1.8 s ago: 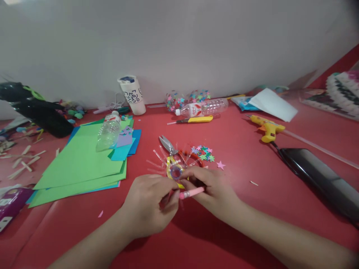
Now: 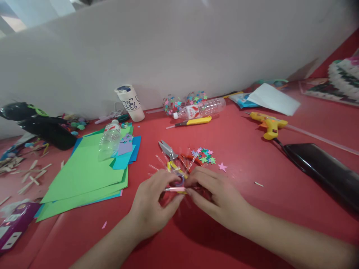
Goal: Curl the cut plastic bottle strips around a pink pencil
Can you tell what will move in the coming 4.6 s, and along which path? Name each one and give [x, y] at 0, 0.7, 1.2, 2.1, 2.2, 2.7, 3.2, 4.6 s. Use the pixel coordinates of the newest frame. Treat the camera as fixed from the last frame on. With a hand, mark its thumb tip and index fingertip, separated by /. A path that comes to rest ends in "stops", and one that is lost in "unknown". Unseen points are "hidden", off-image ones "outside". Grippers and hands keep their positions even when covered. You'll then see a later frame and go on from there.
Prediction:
pink pencil: [182, 190] [180, 194] [180, 194] [181, 194] [181, 193] [180, 192] [181, 184] [181, 182]
left hand: [179, 192]/[182, 184] [178, 193]/[184, 192] [178, 194]/[184, 193] [179, 193]/[185, 193] [178, 193]/[184, 193] [177, 193]/[183, 189] stops
right hand: [191, 189]/[188, 193] [189, 193]/[188, 198] [189, 194]/[189, 199] [186, 192]/[189, 198] [187, 192]/[189, 198] [188, 191]/[189, 199] [185, 183]/[188, 189] [185, 184]/[187, 188]

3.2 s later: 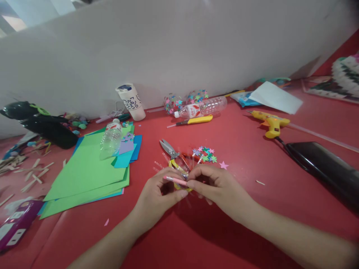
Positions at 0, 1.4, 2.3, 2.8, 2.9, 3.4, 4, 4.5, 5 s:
left hand: [186, 190]/[186, 185] [184, 186]/[183, 185] [184, 185]/[184, 184] [184, 185]/[186, 184] [183, 185]/[184, 184] [185, 186]/[185, 183] [184, 183]/[184, 183] [179, 184]/[179, 174] [180, 185]/[183, 183]

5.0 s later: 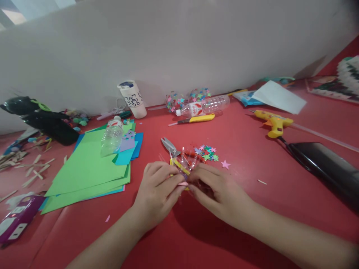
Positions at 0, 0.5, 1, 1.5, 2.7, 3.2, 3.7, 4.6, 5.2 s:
left hand: [181, 183]/[185, 181] [183, 182]/[185, 180] [184, 187]/[186, 184] [181, 188]/[186, 183] [183, 185]/[186, 184] [182, 188]/[186, 185] [182, 186]/[184, 184] [183, 187]/[186, 186] [186, 191]/[188, 191]

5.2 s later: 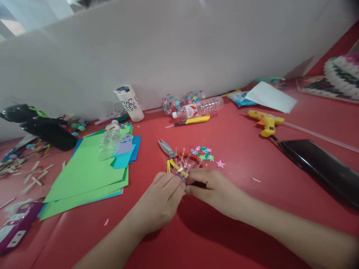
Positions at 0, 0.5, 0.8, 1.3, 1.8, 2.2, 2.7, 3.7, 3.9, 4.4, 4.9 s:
pink pencil: [182, 185] [182, 186] [183, 185] hidden hidden hidden [181, 180] [185, 171] [204, 151] [195, 169] [210, 164]
clear plastic bottle top cut into strips: [182, 170] [181, 171] [181, 170] [182, 171] [181, 171] [182, 172] [181, 170] [179, 176] stops
left hand: [182, 192]/[184, 192] [181, 188]/[183, 188] [181, 188]/[182, 190] [181, 193]/[185, 190] [181, 192]/[185, 191] [181, 192]/[185, 191] [180, 182]/[182, 179] [176, 181]/[173, 167] [177, 183]/[176, 171] [166, 179]/[170, 164] [165, 187]/[173, 186]
right hand: [188, 188]/[191, 194] [187, 185]/[187, 188] [186, 185]/[187, 187] [187, 188]/[191, 193] [188, 188]/[189, 191] [187, 190]/[191, 194] [184, 180]/[189, 185] [195, 175]/[183, 167] [199, 163]/[193, 159] [193, 174]/[190, 177] [200, 168]/[191, 167]

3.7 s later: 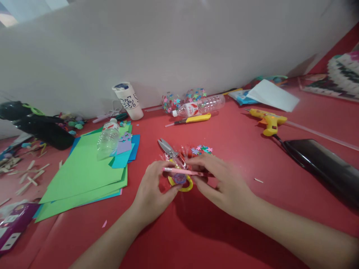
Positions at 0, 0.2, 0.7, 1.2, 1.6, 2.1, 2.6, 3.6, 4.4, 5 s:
pink pencil: [186, 172] [206, 151] [197, 169] [213, 164] [206, 168] [209, 162] [217, 147] [213, 158] [206, 184] [189, 178]
left hand: [176, 182]/[174, 167] [177, 183]/[177, 171] [167, 179]/[171, 164] [165, 188]/[174, 187] [164, 177]/[167, 164] [177, 184]/[171, 158] [157, 167]/[162, 154] [161, 174]/[164, 166] [171, 184]/[175, 182] [178, 185]/[183, 186]
right hand: [197, 175]/[185, 168] [201, 163]/[194, 159] [194, 175]/[191, 178] [202, 168]/[193, 168] [199, 172]/[191, 175] [201, 169]/[194, 170] [210, 152]/[203, 153] [208, 162]/[197, 162] [203, 178]/[196, 178] [197, 181]/[188, 183]

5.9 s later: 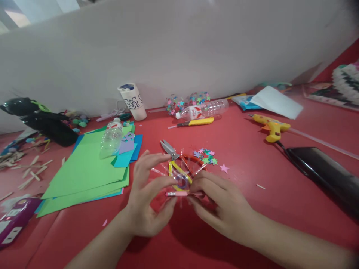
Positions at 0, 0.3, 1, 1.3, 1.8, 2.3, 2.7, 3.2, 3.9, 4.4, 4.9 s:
left hand: [173, 193]/[180, 187] [179, 196]/[186, 195] [180, 192]/[185, 192] [182, 193]/[185, 191] [182, 190]/[186, 190] [182, 190]/[185, 190] [181, 190]/[183, 191] [182, 190]/[184, 191] [182, 191]/[185, 189] [181, 191]/[185, 191] [184, 189]/[185, 188]
right hand: [195, 195]/[192, 200] [195, 195]/[194, 200] [193, 196]/[188, 198] [194, 195]/[190, 201] [195, 194]/[189, 200] [193, 191]/[191, 198] [193, 191]/[193, 199] [192, 194]/[192, 199] [189, 191]/[190, 195] stops

